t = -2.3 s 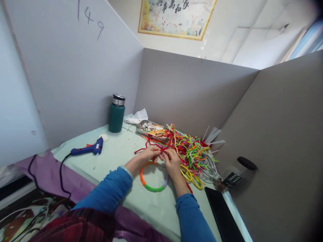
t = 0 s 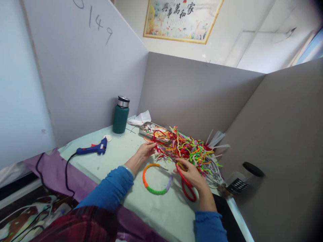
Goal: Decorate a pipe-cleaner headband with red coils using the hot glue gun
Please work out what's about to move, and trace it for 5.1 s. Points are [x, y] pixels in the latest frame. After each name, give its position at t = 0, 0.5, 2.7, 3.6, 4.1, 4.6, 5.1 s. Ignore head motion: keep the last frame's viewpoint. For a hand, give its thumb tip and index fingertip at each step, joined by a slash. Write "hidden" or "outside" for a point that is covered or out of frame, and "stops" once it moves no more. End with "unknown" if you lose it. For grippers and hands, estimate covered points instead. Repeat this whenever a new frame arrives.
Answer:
scissors with red and yellow handles: [179, 168] [174, 165] [169, 163] [170, 163] [169, 163] [167, 163] [167, 162]
right hand: [176, 170]/[175, 159] [174, 168]/[172, 159] [168, 164]/[165, 159] [169, 165]/[169, 158] [169, 165]/[168, 158] [166, 165]/[166, 161] [164, 164]/[165, 162]

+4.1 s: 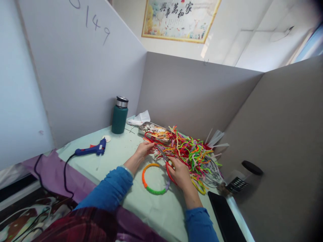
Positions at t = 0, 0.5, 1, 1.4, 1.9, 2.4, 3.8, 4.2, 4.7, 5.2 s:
scissors with red and yellow handles: [169, 163] [167, 162] [166, 161] [166, 161] [165, 161] [171, 160] [184, 175] stops
red pipe cleaner: [154, 141] [154, 141] [154, 141] [153, 142] [154, 142] [155, 143] [159, 149] [158, 148] [157, 139] [162, 147]
left hand: [156, 144]/[154, 145] [155, 144]/[154, 145] [156, 144]/[153, 145] [156, 145]/[154, 147] [155, 145]/[154, 146] [156, 145]/[152, 145] [162, 150]/[159, 152] [162, 154]/[159, 156] stops
right hand: [169, 165]/[167, 158] [165, 164]/[165, 160] [163, 164]/[164, 162] [163, 164]/[165, 161] [163, 163]/[164, 162] [168, 160]/[171, 157] [164, 154]/[162, 155] [164, 155]/[162, 155] [164, 156]/[162, 156] [164, 156]/[162, 158]

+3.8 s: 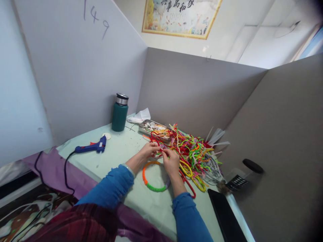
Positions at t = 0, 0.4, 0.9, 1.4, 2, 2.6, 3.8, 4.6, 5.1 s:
scissors with red and yellow handles: [184, 172] [184, 172] [184, 172] [184, 172] [184, 172] [177, 168] [168, 159] stops
red pipe cleaner: [159, 147] [158, 146] [157, 137] [162, 145] [163, 146] [157, 135] [153, 139] stops
left hand: [163, 148]/[159, 150] [163, 152]/[160, 154] [163, 152]/[161, 153] [163, 152]/[160, 153] [164, 153]/[161, 154] [159, 141]/[156, 143] [153, 140]/[154, 139] stops
right hand: [164, 152]/[162, 152] [164, 153]/[162, 153] [164, 153]/[163, 154] [164, 154]/[162, 155] [163, 155]/[163, 157] [180, 164]/[183, 167] [168, 162]/[169, 153] [167, 162]/[166, 154] [163, 162]/[165, 155]

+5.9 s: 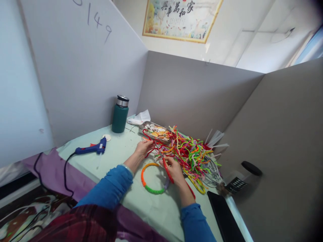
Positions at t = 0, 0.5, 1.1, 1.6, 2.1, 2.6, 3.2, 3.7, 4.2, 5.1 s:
scissors with red and yellow handles: [166, 161] [165, 160] [165, 159] [183, 173] [185, 176] stops
red pipe cleaner: [153, 142] [154, 142] [154, 142] [155, 142] [161, 149] [161, 151] [163, 150] [169, 147] [172, 151] [175, 153]
bent red pipe cleaner remnant: hidden hidden hidden hidden hidden hidden hidden [148, 138] [153, 145] [154, 147]
left hand: [153, 142]/[153, 142] [154, 142]/[153, 142] [153, 142]/[152, 143] [155, 142]/[152, 142] [162, 149]/[160, 150] [161, 151]/[157, 151] [153, 140]/[154, 140] [150, 140]/[151, 138] stops
right hand: [161, 161]/[161, 161] [162, 162]/[164, 157] [165, 162]/[166, 158] [184, 170]/[184, 168] [163, 154]/[162, 160] [164, 155]/[160, 157] [168, 153]/[166, 155] [186, 152]/[186, 152] [197, 154]/[197, 157] [196, 154]/[195, 156]

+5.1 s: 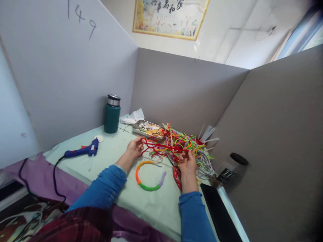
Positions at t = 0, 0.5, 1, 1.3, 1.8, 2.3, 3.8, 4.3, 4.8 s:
red pipe cleaner: [169, 149] [181, 137] [164, 149] [159, 153] [158, 150] [160, 146] [156, 144] [157, 146] [161, 151]
left hand: [142, 139]/[144, 138] [155, 162]/[155, 160] [157, 159]/[158, 159] [156, 159]/[158, 160] [157, 159]/[156, 161] [157, 160]/[156, 161] [158, 162]/[155, 162] [159, 162]/[154, 162] [160, 162]/[158, 162]
right hand: [189, 150]/[188, 151] [192, 149]/[192, 149] [165, 153]/[164, 153] [161, 158]/[159, 157] [160, 158]/[156, 158] [165, 152]/[164, 152] [159, 154]/[160, 158] [160, 153]/[163, 155] [164, 151]/[164, 156]

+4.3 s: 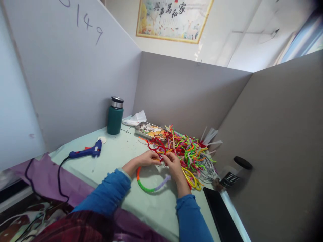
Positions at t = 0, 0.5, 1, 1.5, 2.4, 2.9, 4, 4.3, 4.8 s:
multicolored pipe-cleaner headband: [148, 190] [148, 191] [153, 186] [152, 185] [153, 175] [153, 179] [148, 195] [148, 196] [150, 192]
red pipe cleaner: [159, 148] [164, 153] [162, 150] [162, 150] [175, 151] [179, 154] stops
left hand: [162, 164]/[157, 164] [163, 165]/[160, 164] [163, 159]/[160, 158] [163, 159]/[162, 159] [161, 153]/[158, 155] [162, 155]/[156, 157] [161, 167]/[159, 169] [161, 167]/[159, 169] [163, 164]/[158, 166]

